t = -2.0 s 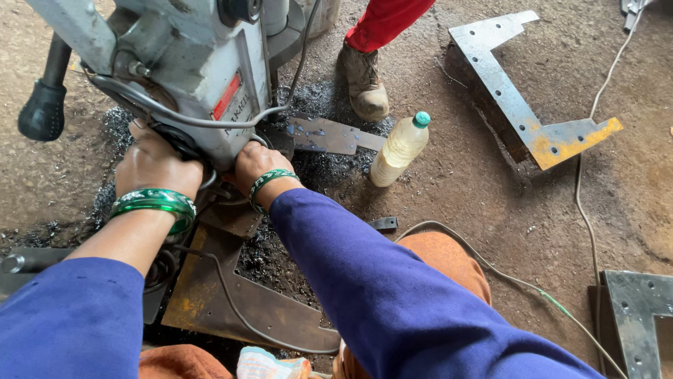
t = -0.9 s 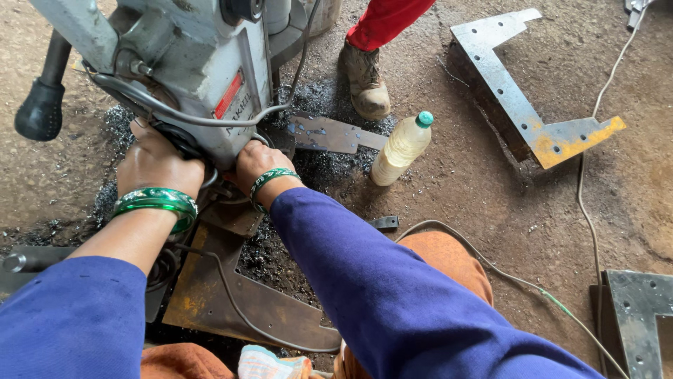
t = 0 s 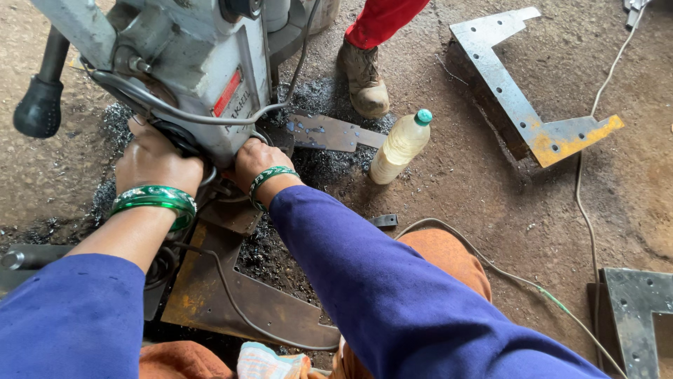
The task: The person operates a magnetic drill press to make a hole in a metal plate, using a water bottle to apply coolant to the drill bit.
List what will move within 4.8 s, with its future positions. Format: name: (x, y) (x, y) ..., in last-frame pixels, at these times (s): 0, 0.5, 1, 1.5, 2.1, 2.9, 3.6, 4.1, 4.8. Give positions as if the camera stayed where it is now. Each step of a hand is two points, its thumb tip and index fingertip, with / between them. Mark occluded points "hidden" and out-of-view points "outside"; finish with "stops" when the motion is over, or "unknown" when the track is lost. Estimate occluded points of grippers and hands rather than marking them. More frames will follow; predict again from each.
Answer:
plastic coolant bottle with green cap: (401, 147) (401, 147) (401, 147) (401, 147) (401, 147) (388, 145) (343, 127) (335, 121) (336, 121)
left hand: (190, 160)/(145, 137) (189, 160)/(144, 137) (189, 160)/(138, 137) (191, 161)/(142, 135) (192, 144)/(141, 131) (187, 158)/(156, 141) (194, 159)/(167, 150) (195, 157)/(152, 139) (193, 159)/(150, 138)
right hand: (237, 162)/(249, 157) (231, 166)/(251, 156) (234, 164)/(252, 155) (230, 166)/(254, 155) (255, 168)/(260, 162) (380, 169)/(396, 121) (354, 145)/(354, 124) (344, 137)/(347, 119) (349, 137)/(350, 119)

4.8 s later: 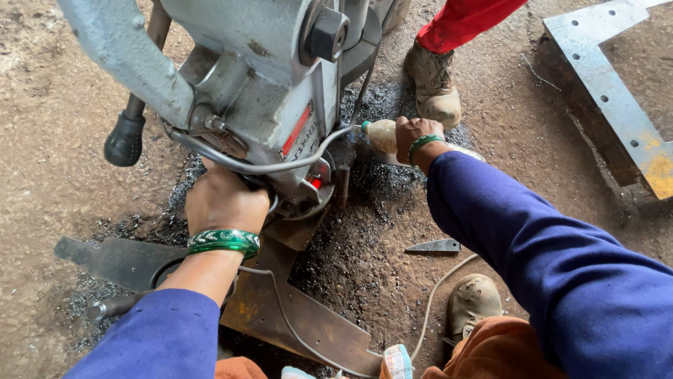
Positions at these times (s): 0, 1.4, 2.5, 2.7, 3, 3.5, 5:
plastic coolant bottle with green cap: (397, 138) (499, 168) (500, 185) stops
left hand: (254, 186)/(215, 165) (250, 187)/(210, 161) (241, 174)/(201, 155) (239, 184)/(194, 148) (243, 182)/(207, 151) (254, 183)/(210, 156) (252, 180)/(211, 157)
right hand: (408, 150)/(410, 129) (481, 176)/(517, 144) (376, 194)/(385, 181) (333, 159)/(345, 159) (307, 163)/(310, 172) stops

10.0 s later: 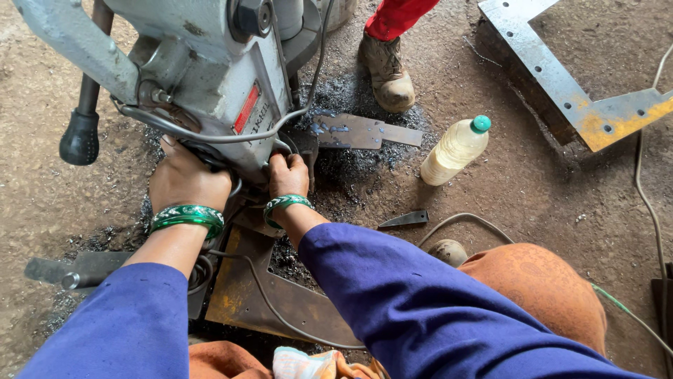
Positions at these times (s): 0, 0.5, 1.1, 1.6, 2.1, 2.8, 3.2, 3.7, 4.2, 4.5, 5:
left hand: (219, 169)/(175, 149) (219, 170)/(174, 151) (219, 169)/(173, 150) (218, 169)/(173, 147) (217, 167)/(175, 150) (220, 169)/(190, 157) (218, 168)/(180, 152) (218, 166)/(180, 151) (218, 170)/(184, 156) (218, 167)/(172, 147) (218, 167)/(172, 146)

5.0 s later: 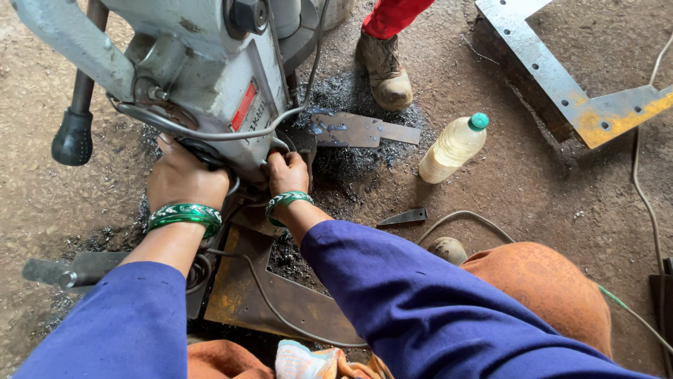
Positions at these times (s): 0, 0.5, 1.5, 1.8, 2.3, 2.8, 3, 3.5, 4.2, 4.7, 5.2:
left hand: (216, 168)/(169, 146) (216, 167)/(173, 149) (216, 169)/(171, 149) (217, 170)/(174, 150) (219, 171)/(175, 148) (219, 169)/(172, 147) (216, 169)/(168, 143) (219, 172)/(173, 148) (221, 170)/(179, 150) (220, 170)/(180, 152) (220, 170)/(185, 155)

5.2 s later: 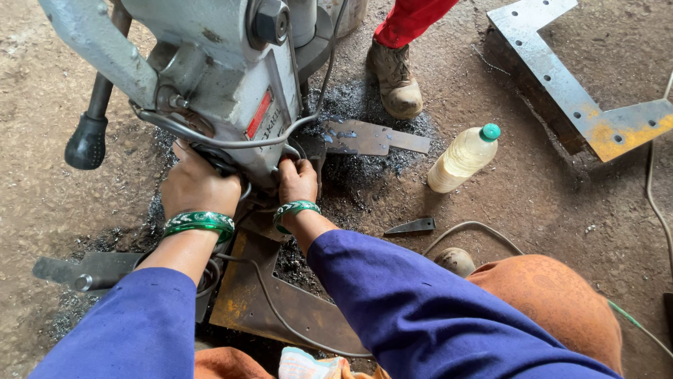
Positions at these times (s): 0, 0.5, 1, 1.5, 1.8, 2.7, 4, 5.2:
left hand: (231, 175)/(197, 160) (230, 173)/(183, 150) stops

